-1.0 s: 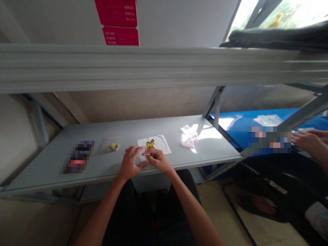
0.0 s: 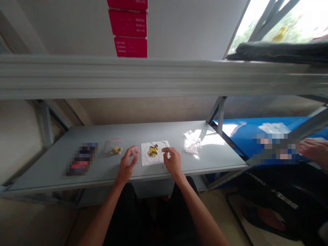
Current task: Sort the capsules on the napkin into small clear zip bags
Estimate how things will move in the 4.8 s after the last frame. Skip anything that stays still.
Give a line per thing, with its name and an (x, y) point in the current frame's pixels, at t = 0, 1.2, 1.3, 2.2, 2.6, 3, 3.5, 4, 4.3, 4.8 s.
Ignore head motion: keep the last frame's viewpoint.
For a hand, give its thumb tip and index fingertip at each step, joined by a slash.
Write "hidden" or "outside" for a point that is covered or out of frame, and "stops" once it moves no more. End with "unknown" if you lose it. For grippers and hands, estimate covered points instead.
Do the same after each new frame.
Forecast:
small clear zip bag: (133, 155) (141, 158) (141, 156) (136, 156) (137, 157) (137, 157) (139, 157) stops
left hand: (139, 155)/(139, 147) (148, 160)/(144, 150) (147, 159)/(144, 149) (143, 157)/(138, 147) (146, 159)/(142, 148) (145, 158)/(141, 148) (145, 159)/(142, 149) (148, 162)/(146, 150) stops
right hand: (166, 153)/(160, 151) (149, 150)/(147, 151) (155, 146)/(152, 146) (158, 144)/(156, 146) (146, 149)/(144, 151) (158, 144)/(155, 143) (159, 149)/(158, 149) (148, 154)/(146, 153) (161, 148)/(158, 147) (158, 149)/(156, 150)

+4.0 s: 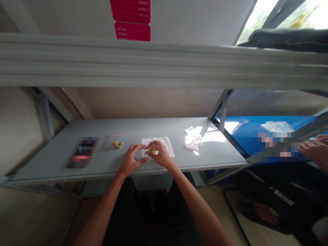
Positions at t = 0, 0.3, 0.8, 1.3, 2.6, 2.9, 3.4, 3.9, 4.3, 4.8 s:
small clear zip bag: (140, 154) (140, 154) (140, 154) (140, 154) (139, 155) (138, 154) (140, 155) (139, 155) (148, 166) (150, 165)
left hand: (148, 157)/(146, 146) (147, 157)/(145, 146) (147, 157)/(145, 146) (148, 157)/(145, 146) (148, 159)/(145, 147) (147, 158)/(145, 147) (148, 159)/(146, 148) (147, 157)/(143, 147) (145, 155)/(145, 156) (148, 154)/(148, 157)
right hand: (148, 150)/(146, 148) (161, 144)/(158, 143) (158, 145)/(156, 146) (156, 145)/(153, 144) (149, 150)/(147, 149) (160, 148)/(157, 147) (148, 151)/(147, 150) (147, 153)/(147, 157) (151, 156)/(155, 161) (151, 155)/(152, 154)

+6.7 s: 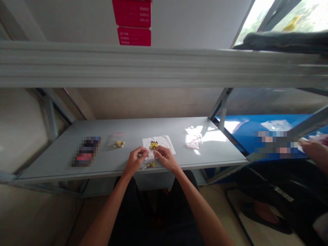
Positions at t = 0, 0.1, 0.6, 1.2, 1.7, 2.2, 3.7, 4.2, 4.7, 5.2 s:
small clear zip bag: (150, 159) (150, 160) (151, 163) (122, 139) (124, 144) (119, 142) stops
small clear zip bag: hidden hidden hidden hidden hidden (191, 136) (141, 152) (142, 155) stops
left hand: (149, 151)/(148, 155) (150, 152)/(150, 154) (151, 153)/(150, 155) (123, 133)/(122, 133) (134, 141)/(134, 137) (139, 150)/(142, 148) (137, 148)/(137, 147) (149, 160)/(147, 146) (146, 155)/(143, 147) (147, 158)/(143, 146)
right hand: (154, 151)/(155, 156) (155, 151)/(155, 157) (153, 153)/(153, 157) (158, 147)/(157, 152) (163, 145)/(161, 149) (190, 135)/(193, 128) (152, 149)/(151, 150) (149, 154)/(149, 149) (146, 155)/(143, 156) (148, 155)/(143, 154)

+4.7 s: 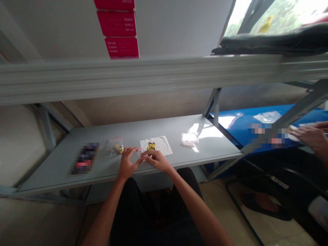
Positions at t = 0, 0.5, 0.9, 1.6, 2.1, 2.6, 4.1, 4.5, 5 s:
right hand: (144, 157)/(141, 157) (146, 157)/(142, 156) (158, 143)/(154, 140) (154, 146)/(153, 144) (141, 155)/(140, 153) (140, 153)/(138, 154) (145, 150)/(145, 150) (155, 144)/(152, 143) (156, 147)/(153, 148)

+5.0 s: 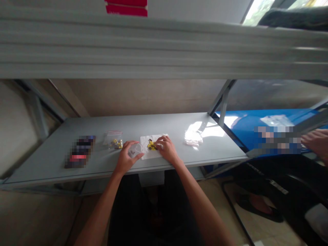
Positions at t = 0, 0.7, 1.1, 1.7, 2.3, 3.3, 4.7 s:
right hand: (157, 145)/(153, 144) (145, 147)/(141, 147) (158, 146)/(156, 144) (154, 146)/(153, 146) (157, 141)/(153, 139) (151, 144)/(147, 145) (139, 151)/(139, 152)

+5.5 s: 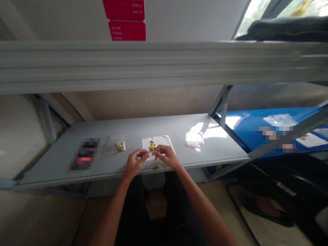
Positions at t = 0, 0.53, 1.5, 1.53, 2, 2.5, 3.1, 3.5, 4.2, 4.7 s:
small clear zip bag: (154, 161) (154, 164) (151, 164) (152, 163) (152, 165) (153, 164) (120, 146) (118, 146) stops
small clear zip bag: hidden hidden hidden hidden hidden hidden hidden hidden (192, 142) (142, 151)
left hand: (148, 153)/(148, 154) (151, 154)/(150, 156) (150, 153)/(150, 155) (150, 153)/(150, 155) (152, 155)/(151, 156) (151, 154)/(151, 156) (123, 136)/(123, 139) (121, 139)/(119, 135) (135, 151)/(139, 150) (145, 157)/(139, 142)
right hand: (152, 153)/(154, 156) (154, 154)/(154, 156) (155, 154)/(154, 158) (155, 154)/(154, 158) (154, 154)/(154, 159) (155, 152)/(157, 157) (161, 147)/(159, 152) (161, 147)/(158, 151) (189, 140)/(186, 137) (148, 146)/(146, 144)

